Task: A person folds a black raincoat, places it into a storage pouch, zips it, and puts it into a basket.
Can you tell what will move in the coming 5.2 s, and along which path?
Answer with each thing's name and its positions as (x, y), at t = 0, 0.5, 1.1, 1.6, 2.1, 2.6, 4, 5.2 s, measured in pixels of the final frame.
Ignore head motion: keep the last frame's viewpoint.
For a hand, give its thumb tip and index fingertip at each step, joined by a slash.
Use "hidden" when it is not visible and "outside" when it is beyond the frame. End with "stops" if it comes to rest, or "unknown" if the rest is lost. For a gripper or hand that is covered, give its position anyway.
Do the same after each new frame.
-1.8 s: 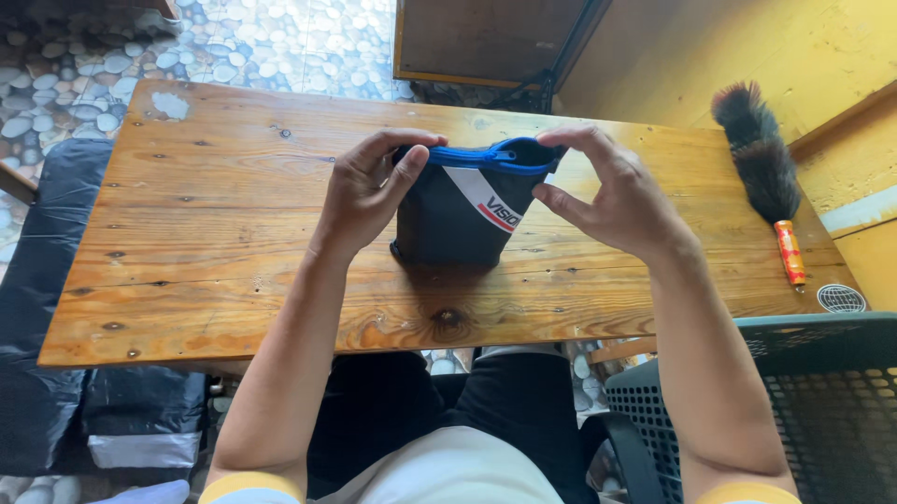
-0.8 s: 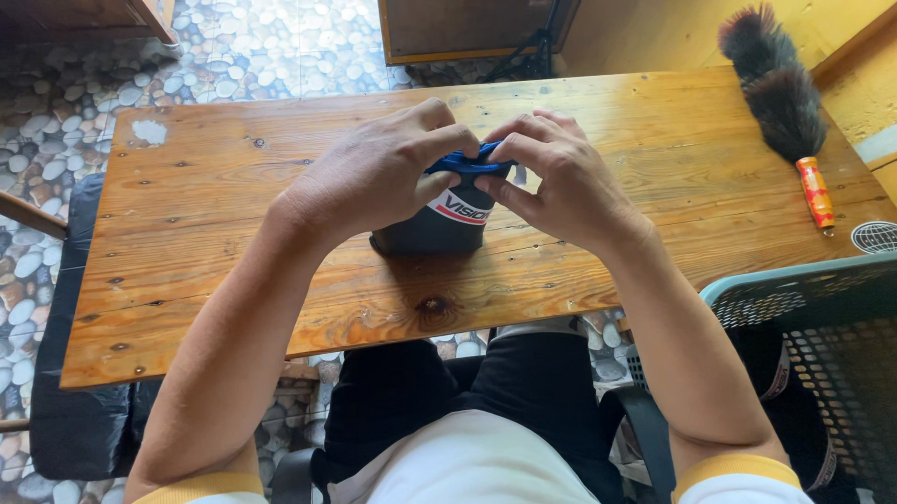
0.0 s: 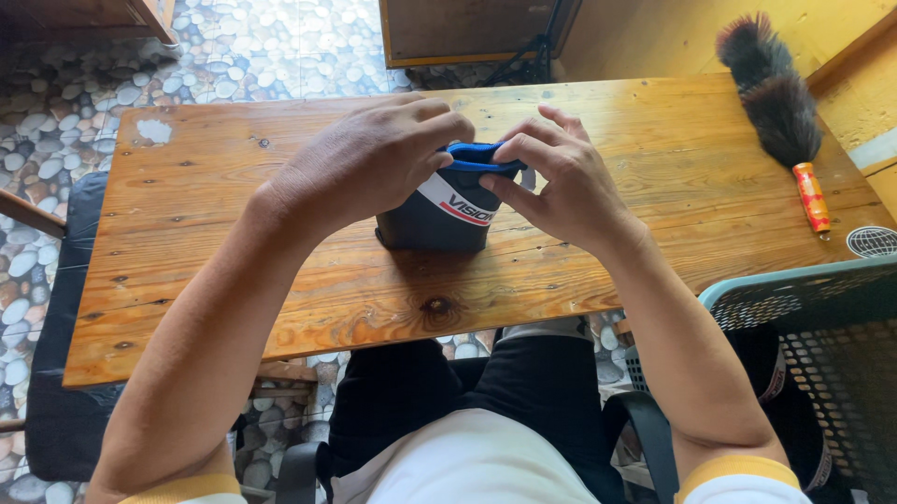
black zippered VISION pouch: (442, 203) (439, 202) (440, 206) (444, 210) (441, 205) (441, 205) (481, 174) (497, 163)
feather duster with orange handle: (783, 120) (783, 120) (783, 120) (783, 120) (783, 120) (783, 120) (783, 120) (640, 115)
left hand: (450, 173)/(463, 154) (438, 165)/(435, 169) (432, 168)/(456, 158) (438, 198)/(453, 167) (418, 182)/(438, 166) (407, 176)/(433, 165) (513, 153)/(496, 112) (471, 212)/(437, 153)
right hand: (485, 186)/(497, 173) (484, 187)/(490, 172) (483, 188)/(491, 172) (483, 187)/(492, 173) (483, 188)/(492, 173) (483, 188)/(492, 175) (521, 140)/(529, 127) (674, 210)/(685, 174)

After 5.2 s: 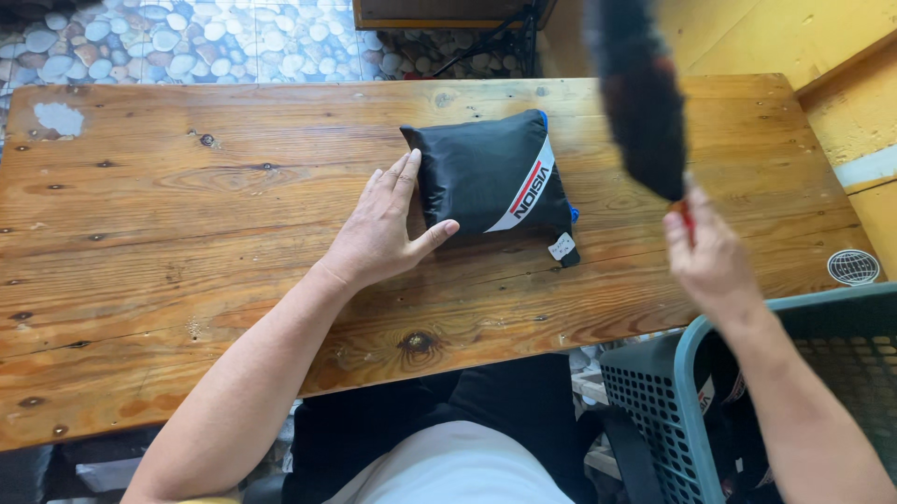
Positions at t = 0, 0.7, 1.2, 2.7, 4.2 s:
black zippered VISION pouch: (488, 175) (488, 173) (488, 173) (505, 227) (488, 210)
feather duster with orange handle: (646, 126) (629, 191) (624, 117) (579, 205) (585, 121)
left hand: (456, 232)/(418, 158) (454, 231)/(421, 162) (457, 200)/(413, 162) (483, 291)/(467, 211) (459, 226)/(439, 173)
right hand: (672, 231)/(686, 191) (653, 302)/(652, 256) (627, 206)/(630, 211) (642, 344)/(639, 287) (587, 244)/(583, 231)

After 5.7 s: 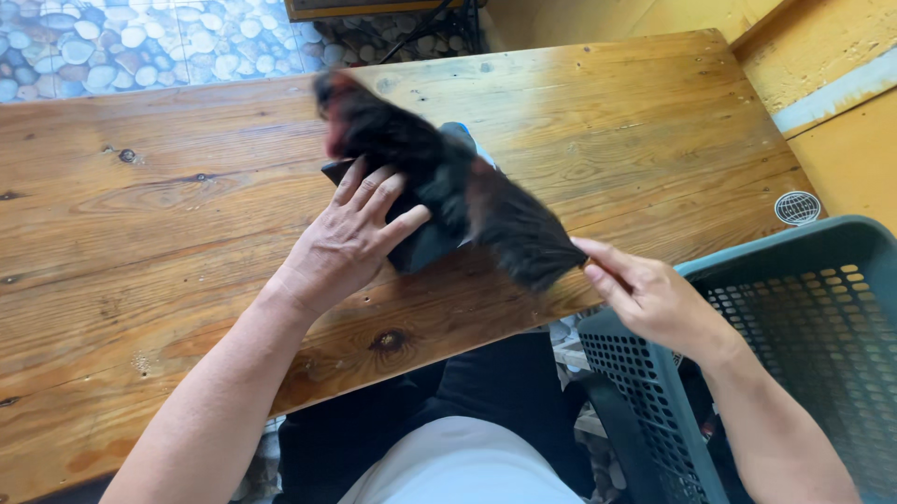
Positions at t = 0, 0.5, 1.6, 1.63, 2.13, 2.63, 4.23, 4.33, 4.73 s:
black zippered VISION pouch: (428, 210) (431, 193) (427, 200) (432, 201) (668, 273) (822, 421) (778, 490) (778, 490) hidden
feather duster with orange handle: (491, 207) (698, 104) (813, 159) (813, 159) (813, 159) (813, 159) (813, 159) (813, 159) hidden
left hand: (372, 245)/(427, 221) (372, 234)/(421, 185) (330, 174)/(330, 184) (320, 172)/(322, 191) (488, 243)/(480, 238) (772, 403)/(734, 379) (519, 285)/(516, 268) (460, 277)/(451, 264) (163, 309)/(125, 300)
right hand: (597, 276)/(577, 239) (717, 170)/(739, 168) (487, 187)/(472, 179) (489, 189)/(472, 176) (712, 258)/(667, 252) (884, 438)/(859, 373) unknown

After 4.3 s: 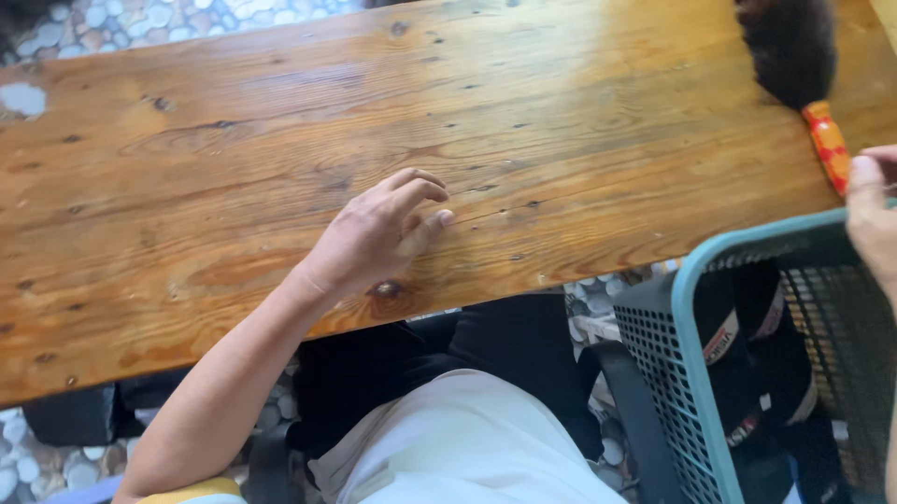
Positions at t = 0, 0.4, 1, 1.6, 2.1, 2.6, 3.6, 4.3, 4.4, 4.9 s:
black raincoat with reflective stripe: (147, 388) (147, 388) (147, 388) (147, 388) (104, 333) (77, 329) outside outside outside outside
left hand: (450, 225)/(446, 212) (187, 240)/(154, 229) outside (174, 341)/(219, 335) (193, 382)/(227, 375) (121, 378)/(151, 372) outside unknown
right hand: (870, 169)/(865, 168) (408, 175)/(409, 157) (98, 294)/(83, 284) (131, 282)/(97, 277) (127, 281)/(94, 275) (120, 288)/(86, 279) (29, 386)/(102, 400) outside outside outside

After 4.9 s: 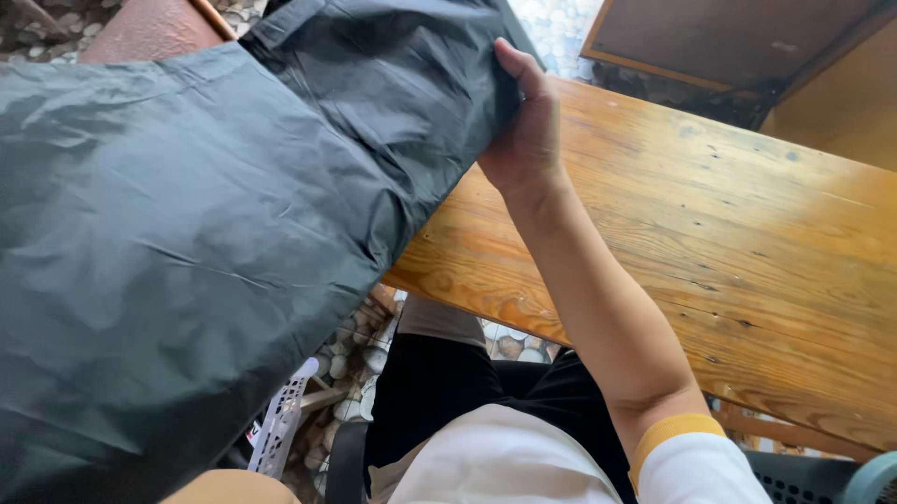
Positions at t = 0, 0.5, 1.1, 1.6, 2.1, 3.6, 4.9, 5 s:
feather duster with orange handle: hidden outside outside outside hidden (599, 169) (693, 154) (631, 165)
black raincoat with reflective stripe: (224, 224) (594, 124) (648, 191) (667, 186) stops
right hand: (501, 54)/(478, 49) (860, 200)/(860, 187) outside unknown

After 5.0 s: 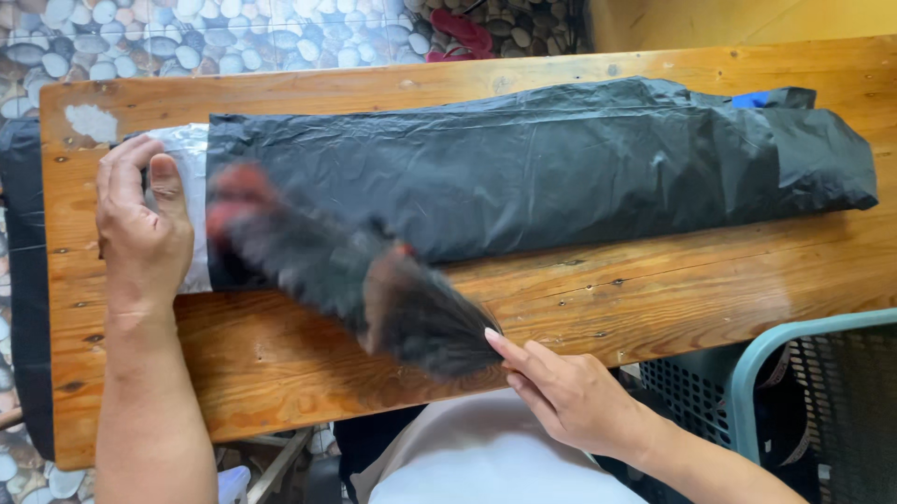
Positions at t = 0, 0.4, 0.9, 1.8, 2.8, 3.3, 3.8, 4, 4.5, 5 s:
feather duster with orange handle: (392, 297) (874, 191) outside (882, 201) outside (798, 295) (494, 324) (456, 338) (414, 420) (708, 280)
black raincoat with reflective stripe: (491, 175) (491, 175) (491, 175) (498, 181) (592, 279) (506, 301) (522, 291) stops
left hand: (162, 169)/(165, 157) (212, 177)/(176, 156) (422, 179)/(408, 130) (471, 143)/(463, 119) (541, 353)/(563, 361) (489, 410)/(515, 392) (372, 429)/(355, 360) (345, 445)/(318, 366) (349, 445)/(283, 367) (328, 401)/(289, 327)
right hand: (517, 387)/(495, 342) (810, 301)/(837, 277) (825, 306)/(818, 296) (787, 313)/(790, 300) outside (779, 415)/(777, 367) (576, 442)/(576, 374) (531, 468)/(523, 397) (531, 480)/(519, 423) (661, 417)/(677, 368)

